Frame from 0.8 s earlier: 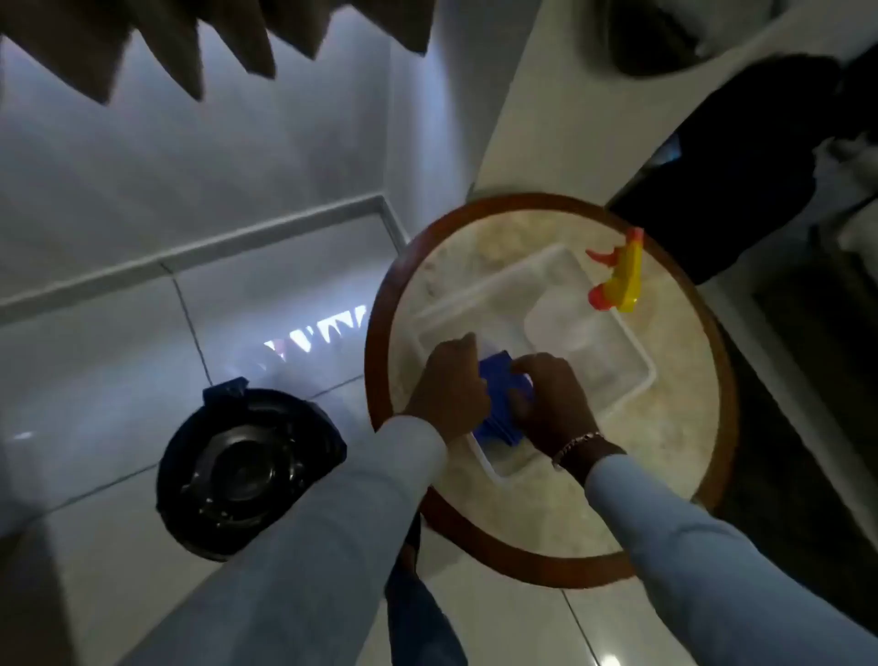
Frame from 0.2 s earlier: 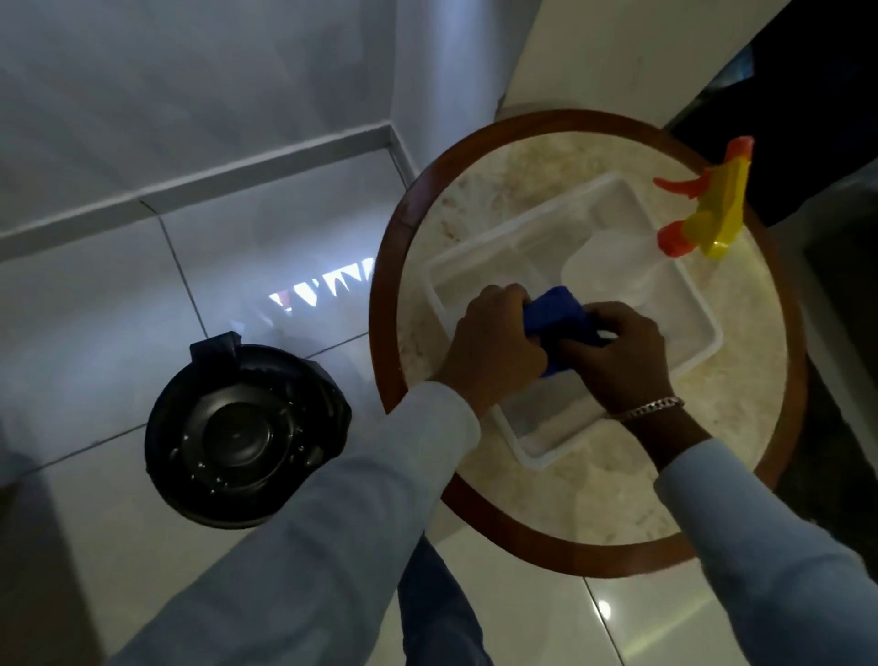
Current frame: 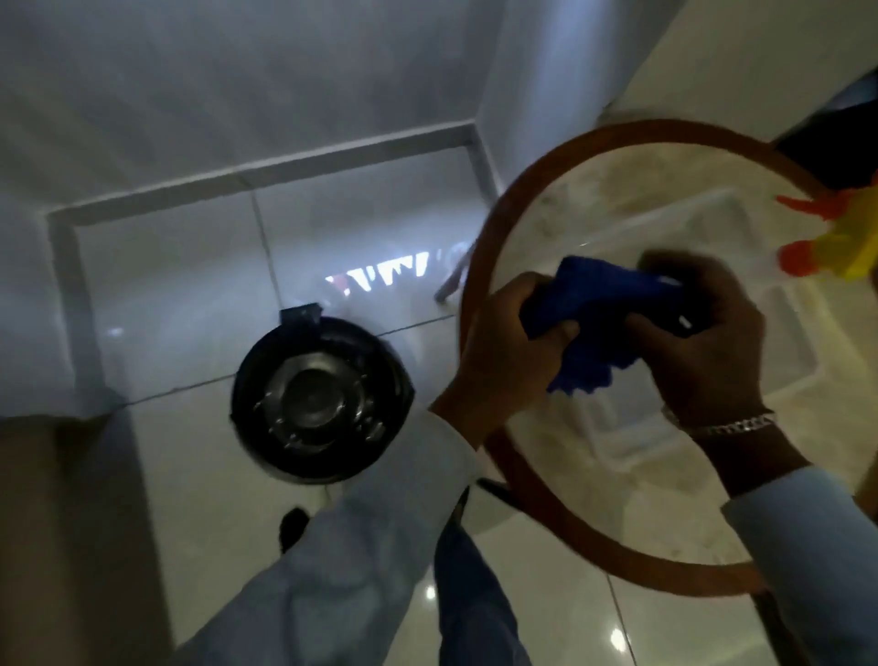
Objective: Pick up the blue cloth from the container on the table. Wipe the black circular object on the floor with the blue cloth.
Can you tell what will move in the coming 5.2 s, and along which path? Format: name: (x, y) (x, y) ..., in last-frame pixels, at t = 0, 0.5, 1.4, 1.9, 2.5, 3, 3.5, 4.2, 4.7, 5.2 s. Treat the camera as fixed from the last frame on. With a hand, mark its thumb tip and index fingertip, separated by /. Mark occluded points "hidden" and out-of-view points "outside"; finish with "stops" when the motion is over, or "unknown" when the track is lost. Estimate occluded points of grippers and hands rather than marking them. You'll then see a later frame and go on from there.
blue cloth: (597, 316) (315, 404) (341, 390) (353, 416) (352, 417) (343, 380) (342, 447) (293, 448) (266, 449) (264, 423)
left hand: (568, 322)/(563, 294) (284, 417)/(271, 388) (302, 466)/(261, 385) (302, 467)/(263, 385) (303, 467)/(264, 384) (302, 466)/(261, 384) (303, 466)/(261, 384) (289, 453)/(260, 386) (288, 438)/(271, 400) (301, 431)/(291, 391)
right hand: (616, 313)/(644, 259) (328, 403)/(325, 371) (340, 377)/(348, 343) (335, 450)/(343, 407) (333, 448)/(338, 405) (333, 398)/(341, 360) (319, 460)/(353, 427) (292, 445)/(327, 419) (325, 403)/(309, 362) (348, 430)/(318, 363)

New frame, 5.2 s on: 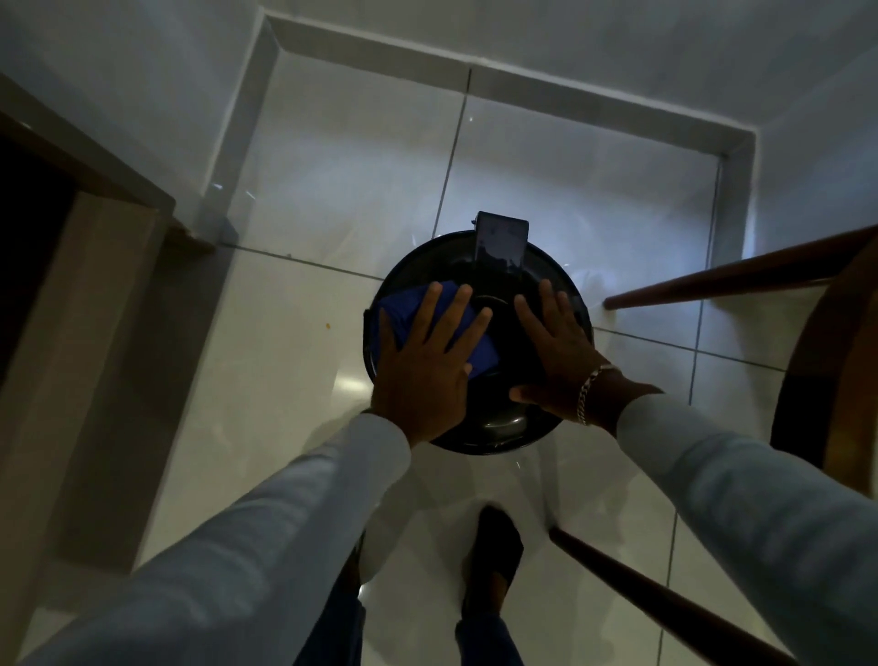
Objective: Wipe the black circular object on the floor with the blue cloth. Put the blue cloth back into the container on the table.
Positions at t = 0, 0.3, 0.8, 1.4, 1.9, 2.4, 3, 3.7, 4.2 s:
blue cloth: (429, 330) (420, 344) (418, 331) (403, 329) (403, 292) (405, 273) (402, 339) (460, 379) outside
left hand: (467, 365)/(484, 309) (458, 392)/(471, 337) (454, 367)/(461, 312) (433, 367)/(442, 315) (441, 314)/(448, 266) (431, 283)/(406, 231) (415, 350)/(395, 304) (453, 369)/(443, 344) outside
right hand: (509, 395)/(520, 294) (508, 397)/(515, 296) (501, 396)/(510, 297) (491, 391)/(504, 290) (490, 390)/(505, 289) (489, 387)/(505, 288) (489, 387)/(506, 287) (467, 397)/(474, 375) outside

